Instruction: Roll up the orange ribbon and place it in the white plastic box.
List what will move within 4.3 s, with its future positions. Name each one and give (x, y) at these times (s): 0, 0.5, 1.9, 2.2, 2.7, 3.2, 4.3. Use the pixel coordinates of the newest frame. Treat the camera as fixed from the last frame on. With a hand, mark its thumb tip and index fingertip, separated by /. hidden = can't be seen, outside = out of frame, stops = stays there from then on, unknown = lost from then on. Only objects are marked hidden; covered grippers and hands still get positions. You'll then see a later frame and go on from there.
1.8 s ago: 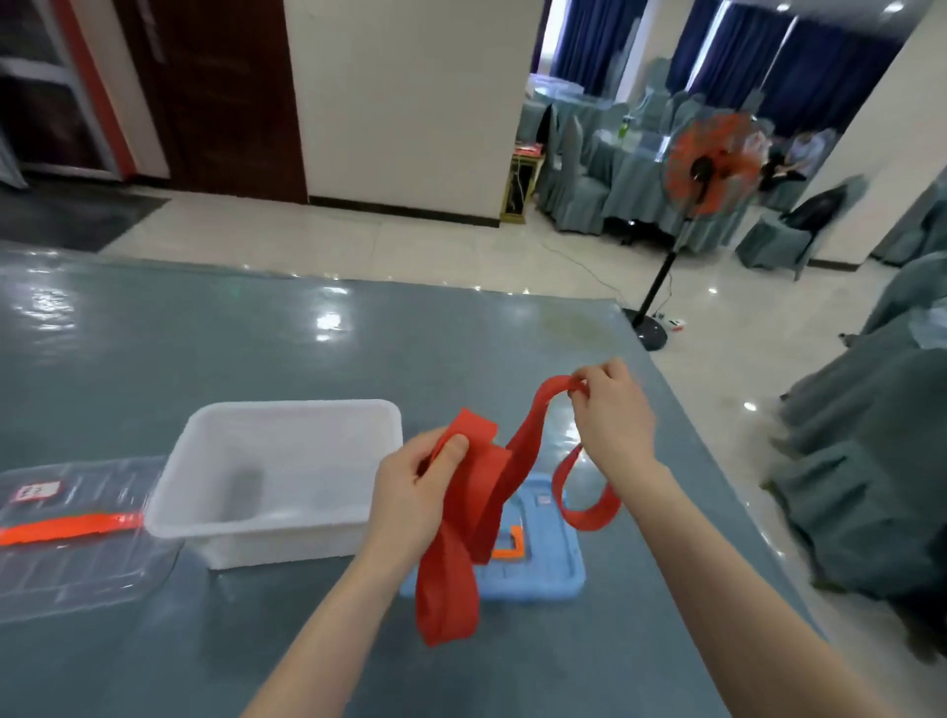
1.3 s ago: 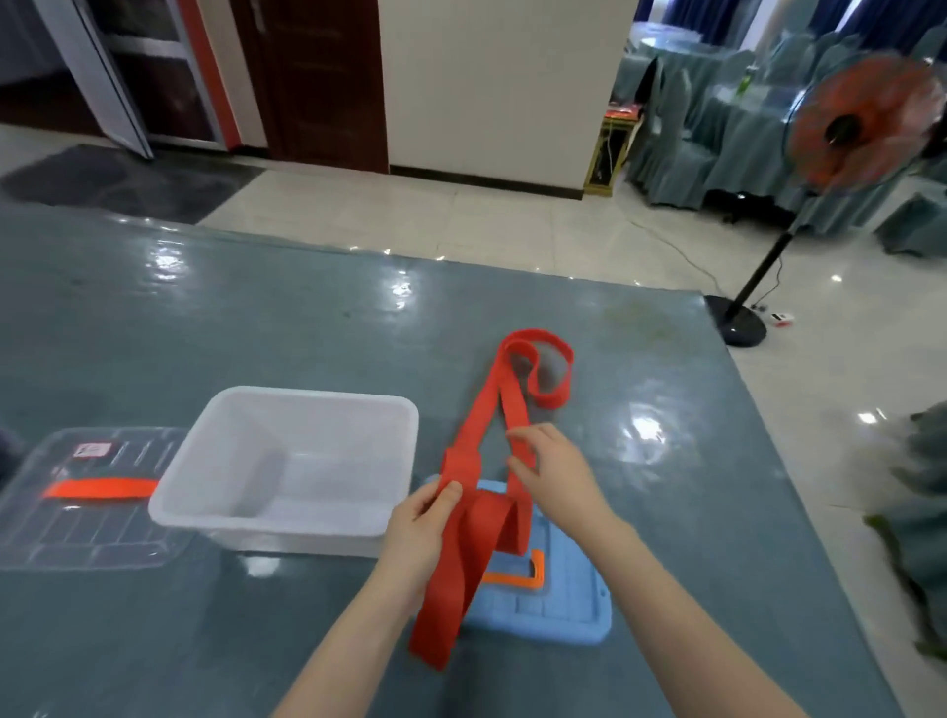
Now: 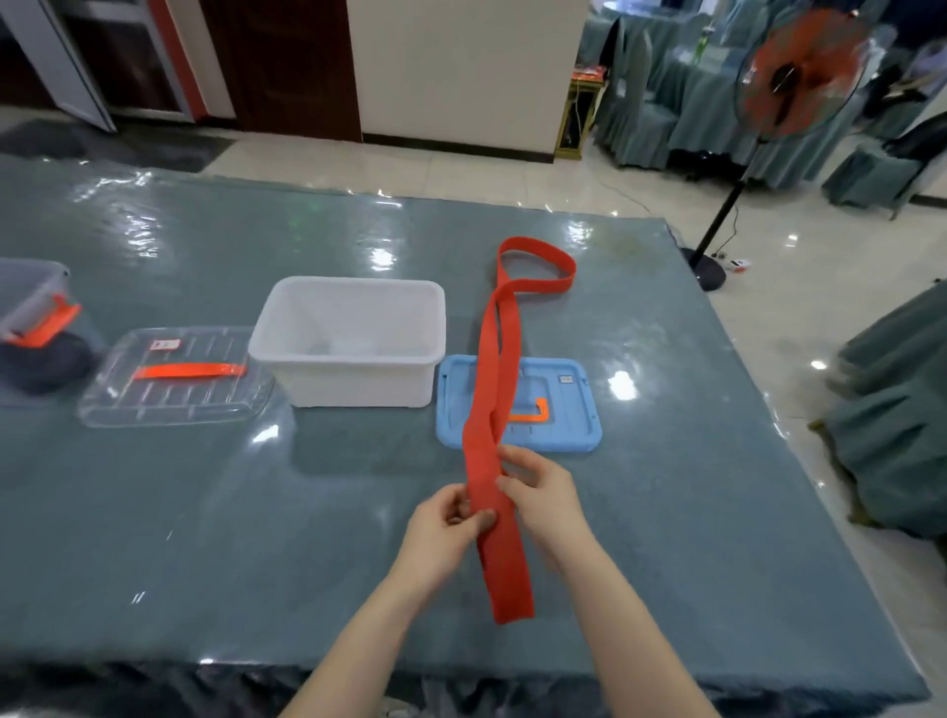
orange ribbon: (491, 415) (521, 422) (531, 357) (526, 354) (522, 337) (514, 338) (509, 338)
left hand: (491, 519)/(490, 504) (520, 491)/(516, 468) (517, 413)/(526, 428) (504, 401)/(516, 420) (542, 423)/(520, 374) (514, 424)/(496, 364) (508, 416)/(492, 357)
right hand: (499, 486)/(494, 451) (525, 530)/(538, 484) (547, 406)/(541, 424) (531, 423)/(540, 401) (526, 398)/(536, 394) (510, 381)/(505, 380) (506, 385)/(480, 391)

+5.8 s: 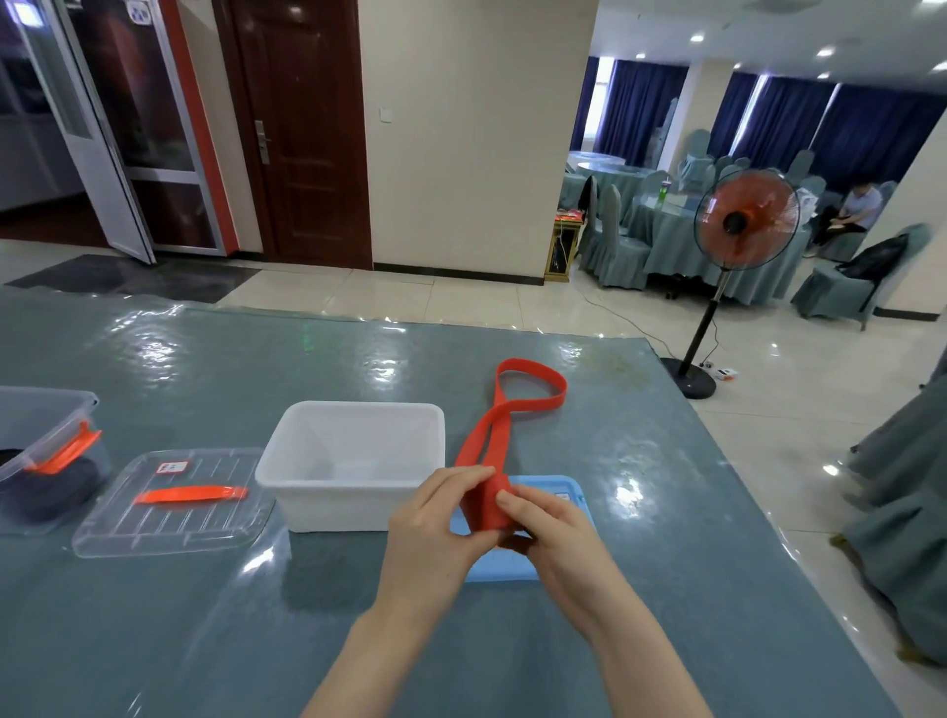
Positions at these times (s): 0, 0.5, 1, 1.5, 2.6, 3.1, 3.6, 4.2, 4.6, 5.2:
orange ribbon: (493, 452) (482, 442) (459, 425) (470, 418) (524, 390) (521, 379) (519, 382) (539, 382) (539, 374) (549, 349)
left hand: (504, 526)/(494, 469) (483, 519)/(478, 459) (464, 498)/(450, 446) (478, 487)/(465, 437) (522, 431)/(508, 378) (523, 416)/(511, 374) (526, 420)/(512, 381) (540, 412)/(525, 376) (545, 394)/(522, 358) (536, 373)/(532, 331)
right hand: (493, 497)/(477, 496) (483, 481)/(472, 495) (449, 472)/(462, 463) (454, 456)/(476, 443) (519, 401)/(523, 387) (499, 404)/(519, 387) (499, 407)/(515, 385) (520, 399)/(533, 383) (549, 374)/(536, 384) (547, 342)/(560, 319)

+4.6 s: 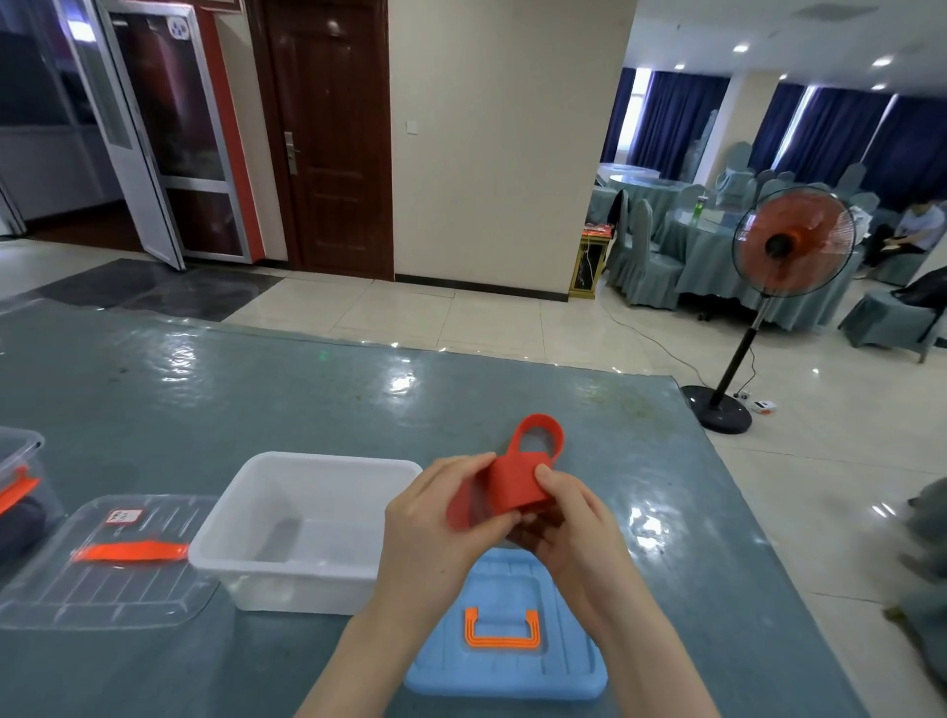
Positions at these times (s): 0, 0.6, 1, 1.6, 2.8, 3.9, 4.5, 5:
orange ribbon: (518, 477) (530, 447) (555, 391) (549, 364) (531, 433) (540, 449) (530, 453) (540, 451)
left hand: (521, 513)/(496, 455) (512, 478)/(509, 420) (532, 417)/(535, 359) (534, 386)/(526, 323) (518, 458)/(517, 398) (519, 479)/(519, 416) (511, 477)/(509, 414) (519, 480)/(517, 416)
right hand: (532, 476)/(517, 483) (527, 439)/(547, 407) (564, 414)/(578, 364) (557, 380)/(564, 345) (550, 456)/(557, 401) (549, 469)/(560, 418) (545, 472)/(558, 423) (542, 474)/(551, 421)

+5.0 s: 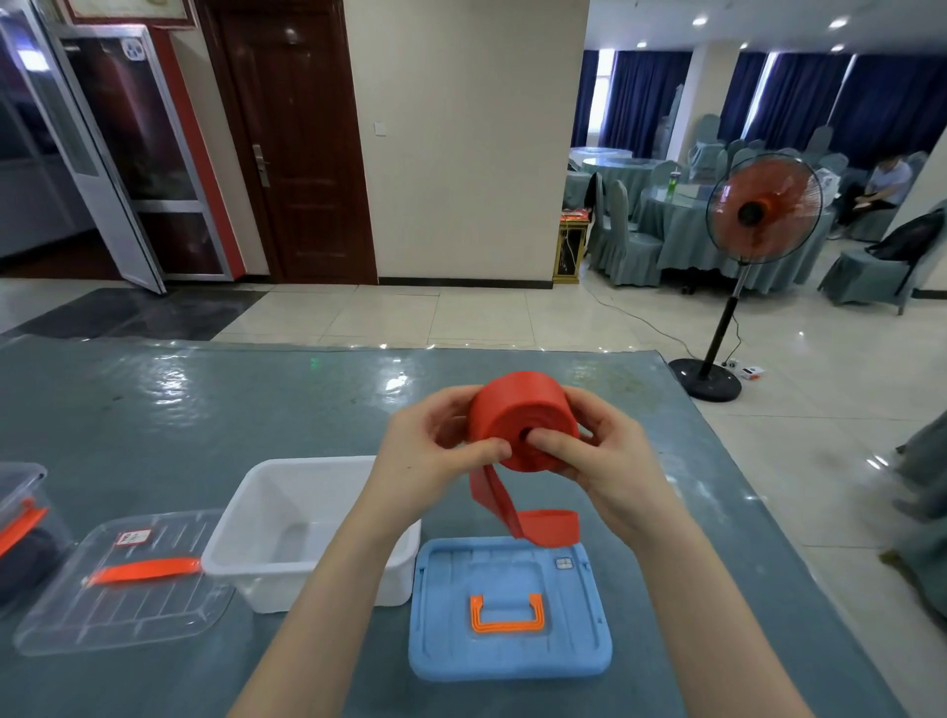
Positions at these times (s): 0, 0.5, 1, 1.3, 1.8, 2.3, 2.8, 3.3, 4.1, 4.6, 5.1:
orange ribbon: (522, 425) (522, 429) (528, 441) (517, 444) (515, 445) (509, 450) (518, 455) (515, 454) (500, 470) (506, 466) (503, 499)
left hand: (505, 453)/(498, 395) (511, 460)/(497, 392) (508, 459)/(506, 396) (502, 465)/(499, 422) (494, 473)/(490, 421) (496, 474)/(492, 418) (501, 483)/(494, 422) (496, 471)/(489, 419) (479, 476)/(475, 431) (467, 452)/(474, 427) (487, 485)/(487, 452)
right hand: (526, 445)/(531, 396) (530, 439)/(541, 386) (540, 458)/(545, 402) (531, 469)/(535, 410) (529, 463)/(534, 414) (522, 463)/(526, 411) (527, 468)/(535, 416) (513, 467)/(526, 416) (507, 477)/(513, 427) (512, 454)/(518, 432) (507, 498)/(506, 452)

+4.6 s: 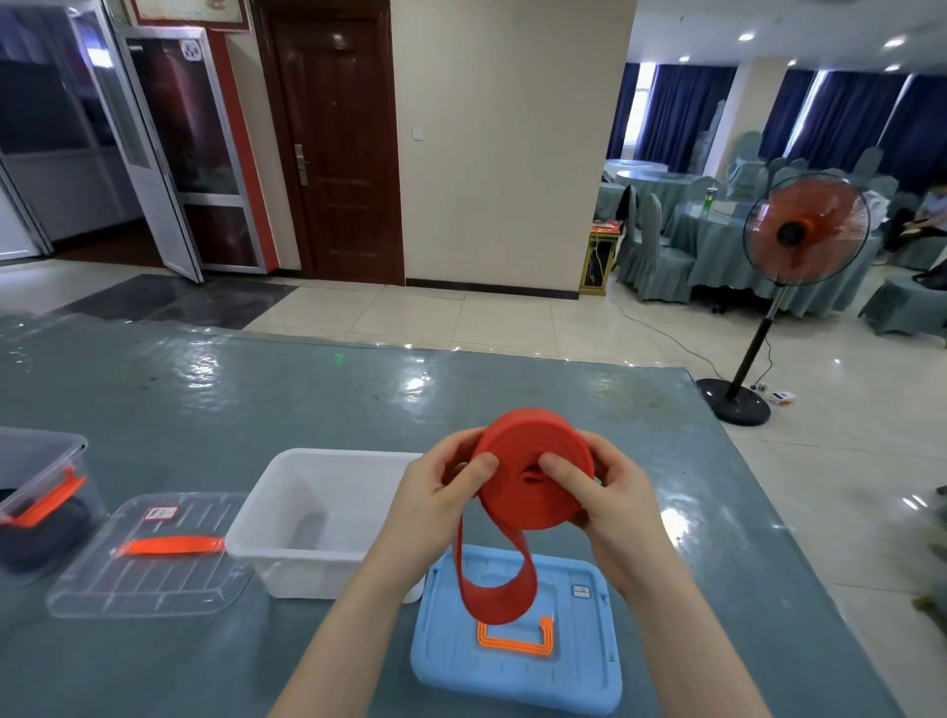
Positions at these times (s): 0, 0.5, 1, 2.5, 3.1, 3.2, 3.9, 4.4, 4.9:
orange ribbon: (531, 471) (526, 504) (510, 485) (407, 517) (322, 541) (313, 533) (338, 500) (357, 525) (359, 532)
left hand: (493, 453)/(501, 429) (512, 488)/(513, 455) (490, 478)/(487, 439) (401, 542)/(369, 462) (332, 618)/(294, 511) (315, 606)/(286, 500) (321, 533)/(326, 476) (345, 556)/(336, 508) (341, 547)/(340, 501)
right hand: (539, 460)/(545, 437) (531, 503)/(532, 457) (531, 482)/(529, 450) (431, 507)/(432, 483) (353, 537)/(369, 522) (347, 528)/(361, 518) (358, 508)/(367, 497) (375, 531)/(378, 522) (370, 524)/(385, 512)

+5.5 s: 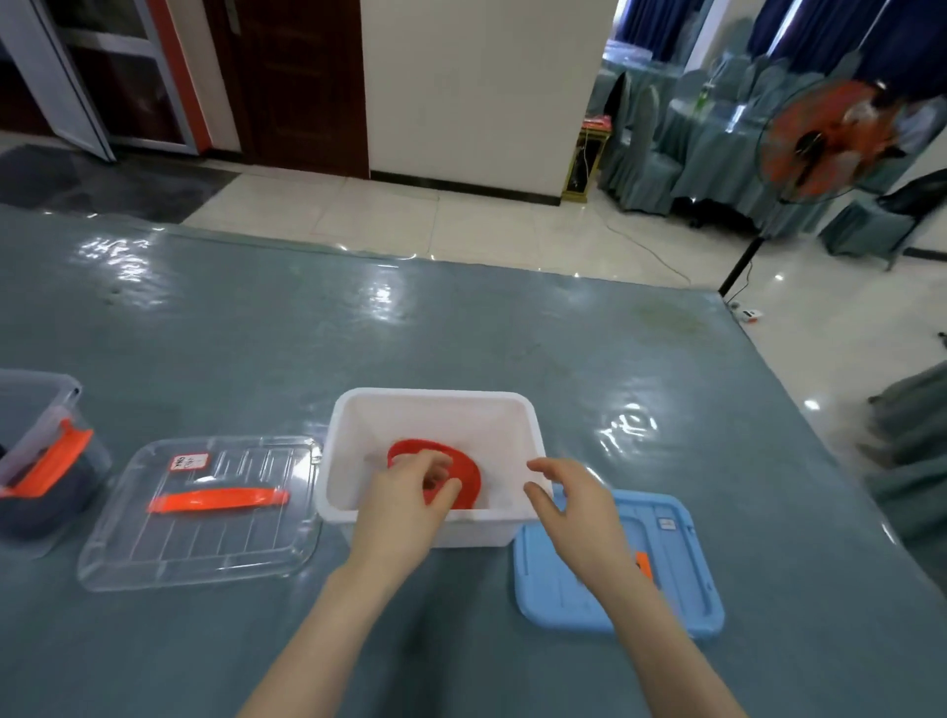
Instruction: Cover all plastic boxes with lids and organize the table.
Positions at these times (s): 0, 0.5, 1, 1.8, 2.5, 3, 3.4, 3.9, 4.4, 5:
blue lid with orange handle: (618, 561) (618, 561) (638, 564) (506, 446) (437, 455) (443, 461) (449, 461) stops
clear lid with orange handle: (213, 506) (213, 506) (213, 506) (213, 506) (213, 506) (213, 506) (213, 506) (213, 506) (215, 504) (178, 539)
left hand: (455, 481)/(454, 465) (561, 590)/(532, 559) (579, 619)/(567, 577) (407, 499)/(402, 467) (330, 491)/(324, 462) (337, 498)/(325, 463) (325, 491)/(311, 464) (81, 558)/(71, 541) (96, 578)/(98, 538) outside/(1, 598)
right hand: (531, 483)/(526, 462) (681, 574)/(684, 540) (719, 608)/(728, 567) (604, 477)/(611, 441) (536, 476)/(539, 449) (545, 480)/(545, 453) (532, 477)/(546, 449) (233, 521)/(244, 482) (257, 550)/(302, 521) (257, 610)/(300, 565)

